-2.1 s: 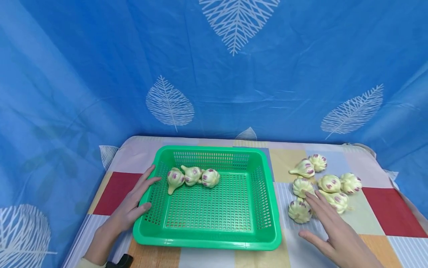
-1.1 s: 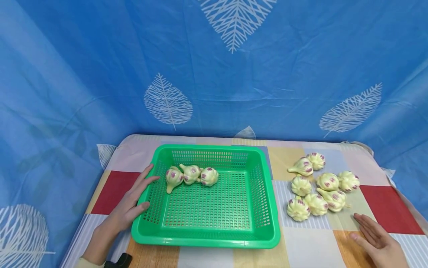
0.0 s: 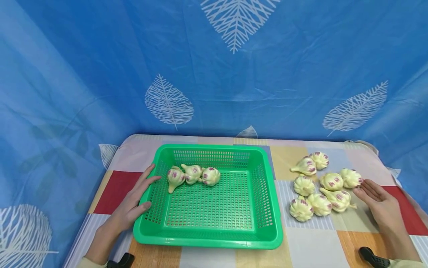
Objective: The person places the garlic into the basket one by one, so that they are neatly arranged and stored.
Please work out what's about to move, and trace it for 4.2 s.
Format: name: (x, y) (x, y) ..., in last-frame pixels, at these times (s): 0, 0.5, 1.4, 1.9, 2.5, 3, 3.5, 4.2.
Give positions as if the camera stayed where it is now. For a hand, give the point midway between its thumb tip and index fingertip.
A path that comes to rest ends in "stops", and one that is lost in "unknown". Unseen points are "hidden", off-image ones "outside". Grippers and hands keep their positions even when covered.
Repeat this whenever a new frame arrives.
white garlic bulb with purple streaks: (351, 179) (351, 178) (352, 178) (356, 180) (360, 172) (326, 170) (297, 172) (255, 175)
right hand: (365, 185) (357, 174) (353, 177) (360, 178) (364, 172) (331, 168) (300, 169) (256, 173)

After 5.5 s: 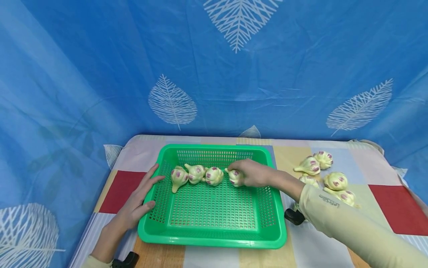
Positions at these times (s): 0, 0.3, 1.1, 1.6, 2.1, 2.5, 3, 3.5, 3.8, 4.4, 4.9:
right hand: (234, 178) (231, 179) (234, 177) (240, 180) (261, 197) (286, 208) (310, 222) (336, 230) (354, 228) (364, 212) (348, 197)

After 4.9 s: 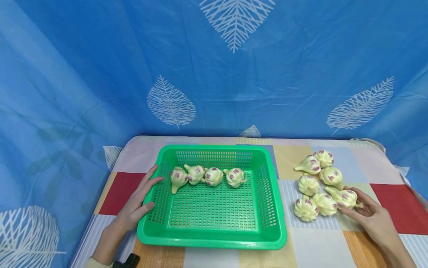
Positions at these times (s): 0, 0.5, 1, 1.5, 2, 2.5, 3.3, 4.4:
white garlic bulb with purple streaks: (346, 199) (346, 199) (348, 201) (352, 194) (339, 184) (312, 181) (261, 185) (206, 190)
right hand: (350, 196) (347, 195) (349, 196) (353, 189) (340, 182) (316, 180) (261, 187) (202, 195)

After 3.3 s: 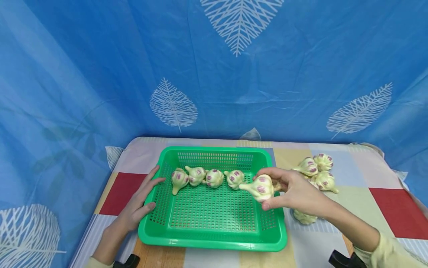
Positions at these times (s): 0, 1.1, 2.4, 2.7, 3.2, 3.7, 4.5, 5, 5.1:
white garlic bulb with purple streaks: (261, 188) (207, 191) (185, 197) stops
right hand: (261, 189) (203, 197) (182, 202) (182, 202) (184, 196) (190, 192) (215, 205) (241, 208) (247, 208)

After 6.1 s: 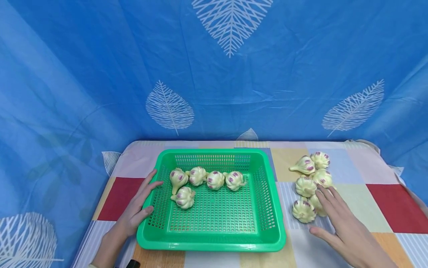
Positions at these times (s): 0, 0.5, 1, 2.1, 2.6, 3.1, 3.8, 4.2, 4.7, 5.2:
white garlic bulb with purple streaks: (319, 205) (319, 205) (319, 205) (317, 199) (311, 190) (311, 190) (313, 189) (316, 182) (295, 181) (265, 187)
right hand: (314, 209) (338, 223) (337, 214) (326, 198) (325, 197) (318, 189) (316, 187) (318, 180) (298, 181) (266, 188)

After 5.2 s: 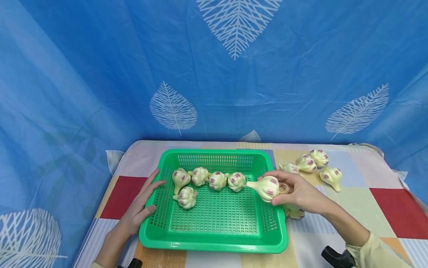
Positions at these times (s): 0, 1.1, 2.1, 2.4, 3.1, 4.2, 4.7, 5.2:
white garlic bulb with purple streaks: (267, 188) (222, 195) (206, 202) stops
right hand: (268, 189) (221, 197) (204, 206) (202, 203) (202, 197) (217, 192) (245, 193) (280, 197)

